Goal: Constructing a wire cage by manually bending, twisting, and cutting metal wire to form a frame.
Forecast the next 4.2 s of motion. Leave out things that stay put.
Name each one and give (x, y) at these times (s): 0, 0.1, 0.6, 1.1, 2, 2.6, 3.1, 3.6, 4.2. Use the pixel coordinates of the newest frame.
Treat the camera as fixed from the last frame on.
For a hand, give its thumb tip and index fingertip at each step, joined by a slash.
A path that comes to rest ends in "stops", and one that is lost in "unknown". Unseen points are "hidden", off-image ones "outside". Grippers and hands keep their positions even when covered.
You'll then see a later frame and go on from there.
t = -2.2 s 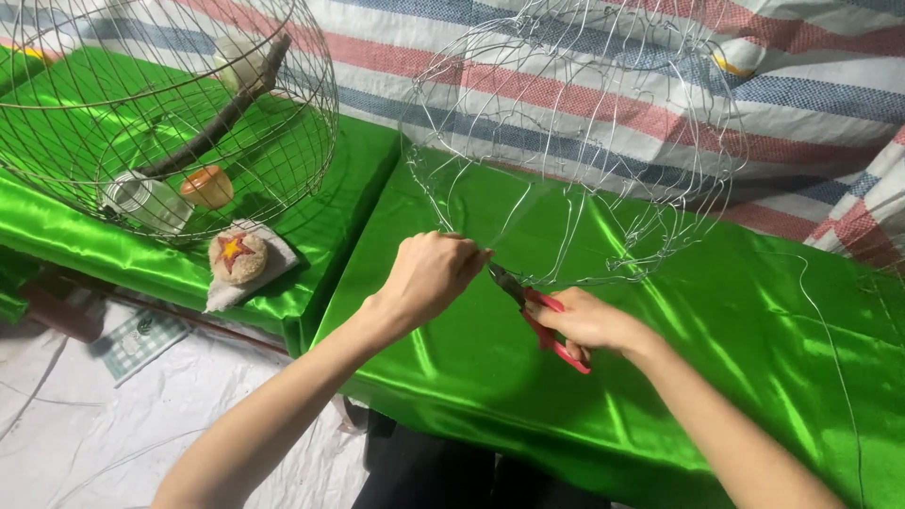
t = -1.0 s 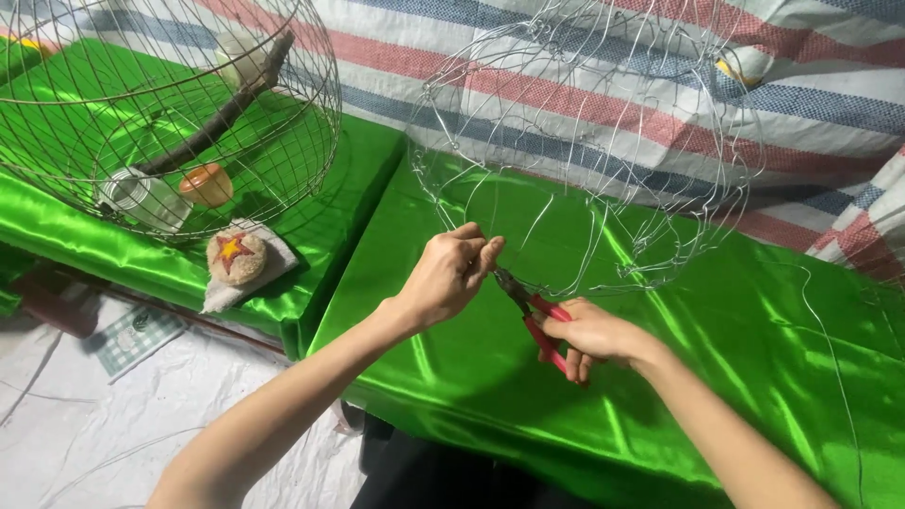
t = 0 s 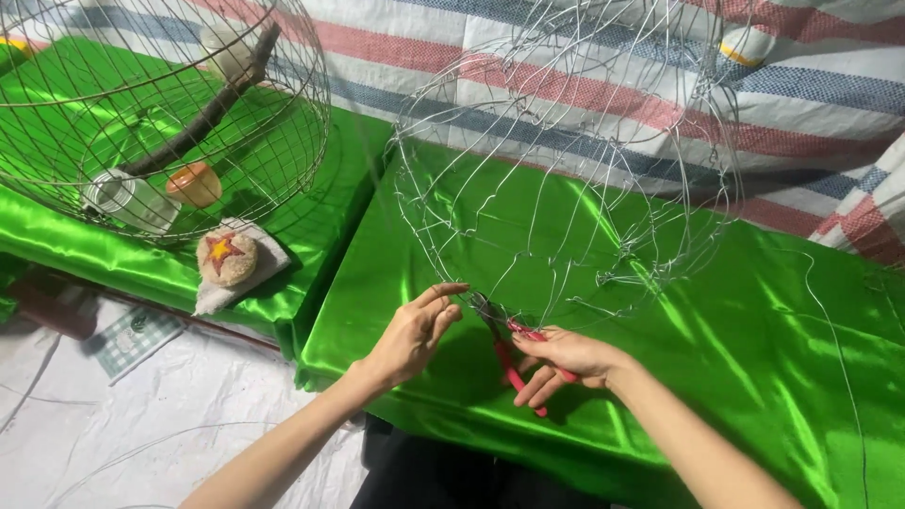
left hand: (457, 307)/(457, 322) (453, 313)/(453, 325) (433, 341)/(445, 334) (429, 330)/(440, 315) (467, 306)/(471, 308) (463, 307)/(469, 305) (461, 309)/(469, 306) stops

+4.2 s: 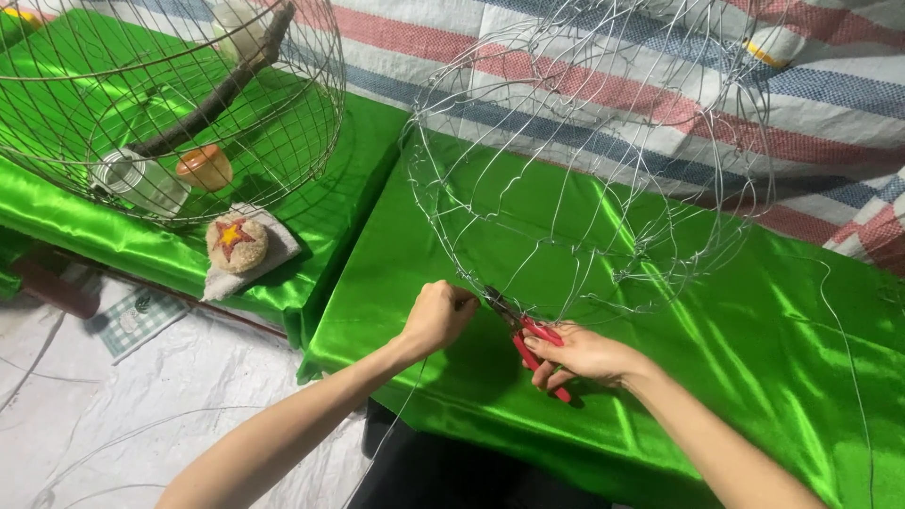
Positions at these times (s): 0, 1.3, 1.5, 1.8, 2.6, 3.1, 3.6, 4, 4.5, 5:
red-handled pliers: (525, 331) (525, 334) (526, 335) (526, 334) (528, 338) (529, 339) (529, 331) (529, 321) (525, 315) (529, 311)
silver wire cage frame: (590, 154) (589, 156) (590, 155) (590, 154) (591, 156) (592, 158) (592, 154) (592, 144) (590, 137) (596, 133)
long thin wire strand: (394, 416) (393, 416) (395, 415) (393, 416) (384, 410) (398, 424) (384, 402) (382, 396) (380, 391) (381, 387)
left hand: (468, 307)/(477, 306) (469, 307)/(480, 305) (470, 308)/(483, 308) (468, 307)/(482, 305) (472, 313)/(485, 311) (465, 311)/(479, 308) (467, 300)/(474, 308) (471, 288)/(478, 298) (472, 278)/(481, 275) (478, 277)/(487, 271)
right hand: (527, 341)/(524, 339) (530, 340)/(529, 347) (531, 344)/(529, 353) (530, 341)/(531, 353) (529, 344)/(531, 357) (527, 345)/(531, 358) (530, 338)/(533, 350) (528, 328)/(530, 335) (530, 318)/(528, 327) (533, 314)/(529, 316)

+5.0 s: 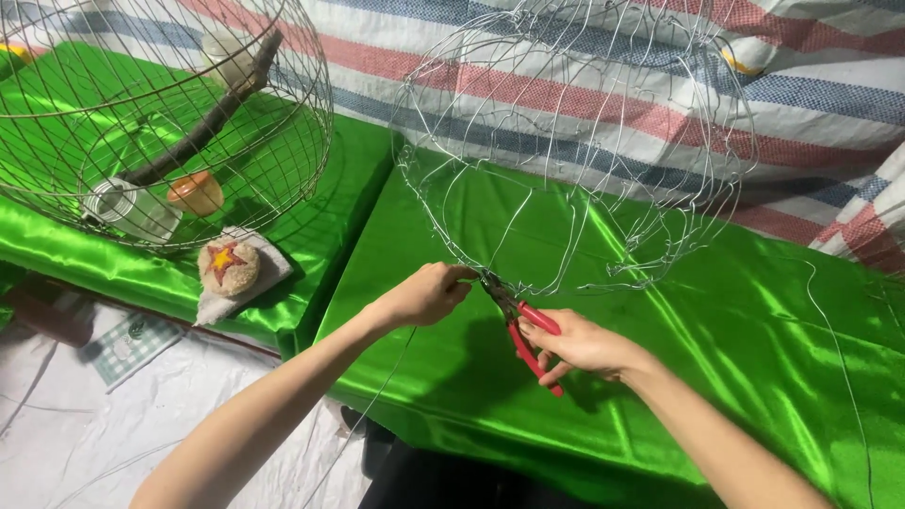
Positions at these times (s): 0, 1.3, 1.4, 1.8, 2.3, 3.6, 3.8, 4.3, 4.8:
long thin wire strand: (372, 402) (360, 405) (358, 405) (360, 404) (355, 400) (351, 399) (350, 399) (351, 401) (338, 404)
left hand: (465, 288)/(475, 283) (454, 282)/(478, 268) (455, 282)/(480, 267) (454, 283)/(482, 264) (452, 273)/(480, 260) (465, 268)/(479, 258) (466, 273)/(481, 259) (467, 272)/(480, 259) (466, 278)/(479, 270)

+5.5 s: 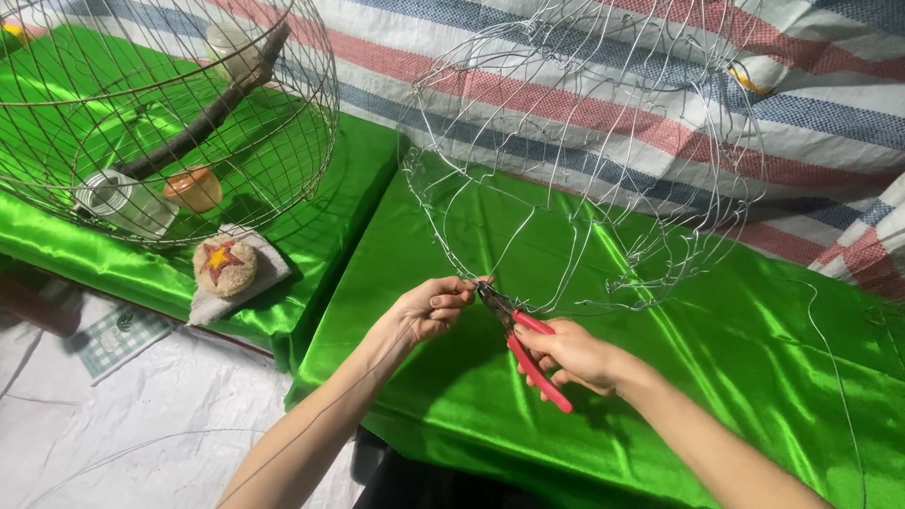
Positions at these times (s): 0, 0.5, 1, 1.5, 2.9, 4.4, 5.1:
long thin wire strand: (322, 410) (328, 412) (330, 414) (328, 414) (365, 412) (377, 413) (376, 413)
right hand: (516, 329)/(517, 350) (516, 329)/(514, 352) (514, 331)/(512, 353) (516, 334)/(516, 357) (515, 341)/(517, 351) (528, 352)/(524, 341) (532, 350)/(529, 331)

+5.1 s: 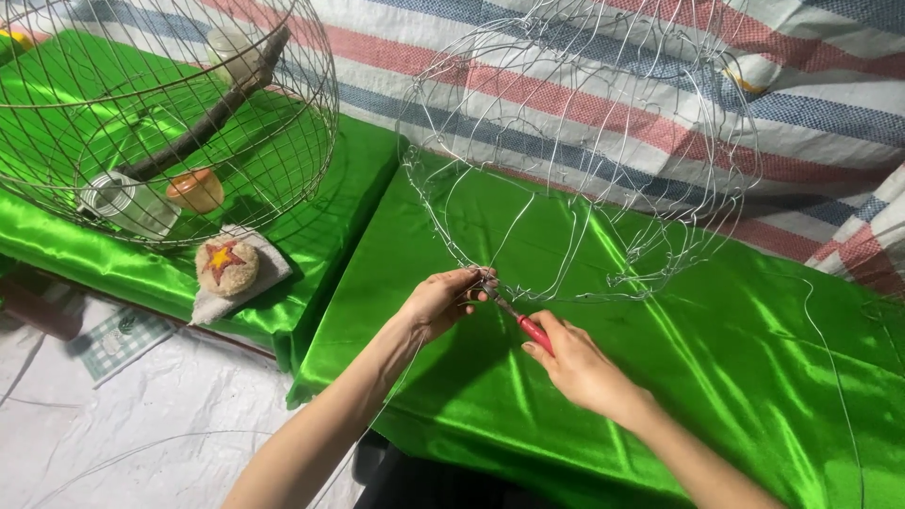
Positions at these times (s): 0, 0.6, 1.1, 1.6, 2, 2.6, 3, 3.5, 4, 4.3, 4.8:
left hand: (476, 270)/(490, 270) (471, 278)/(485, 278) (471, 284)/(485, 285) (468, 284)/(481, 285) (474, 278)/(491, 278) (471, 281)/(491, 279) (469, 288)/(491, 275) (472, 279)/(490, 267) stops
right hand: (534, 348)/(531, 329) (525, 345)/(528, 359) (531, 343)/(530, 360) (521, 337)/(518, 357) (523, 359)/(518, 366) (519, 350)/(515, 360) (520, 339)/(515, 343) (519, 338)/(513, 342) (517, 333)/(513, 343) (516, 327)/(511, 351) (513, 326)/(510, 351)

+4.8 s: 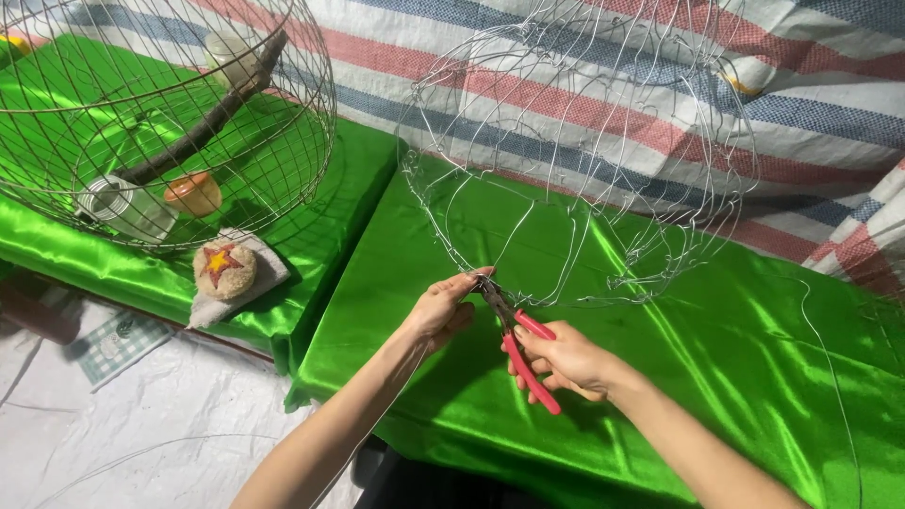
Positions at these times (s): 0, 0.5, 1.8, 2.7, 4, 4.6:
red-handled pliers: (513, 329) (515, 334) (644, 419) (669, 365) (700, 399) (700, 399)
silver wire cage frame: (580, 148) (579, 149) (572, 158) (576, 162) (559, 139) (582, 131)
long thin wire strand: (386, 409) (387, 410) (369, 424) (370, 431) (509, 220) (591, 206)
left hand: (472, 279)/(486, 268) (473, 283)/(487, 273) (466, 282)/(485, 280) (471, 296)/(485, 272) (462, 291)/(462, 269) (487, 273)/(487, 248)
right hand: (513, 326)/(510, 351) (515, 328)/(512, 354) (644, 421)/(646, 437) (667, 377)/(679, 347) (481, 289)/(440, 278) (629, 148)/(581, 145)

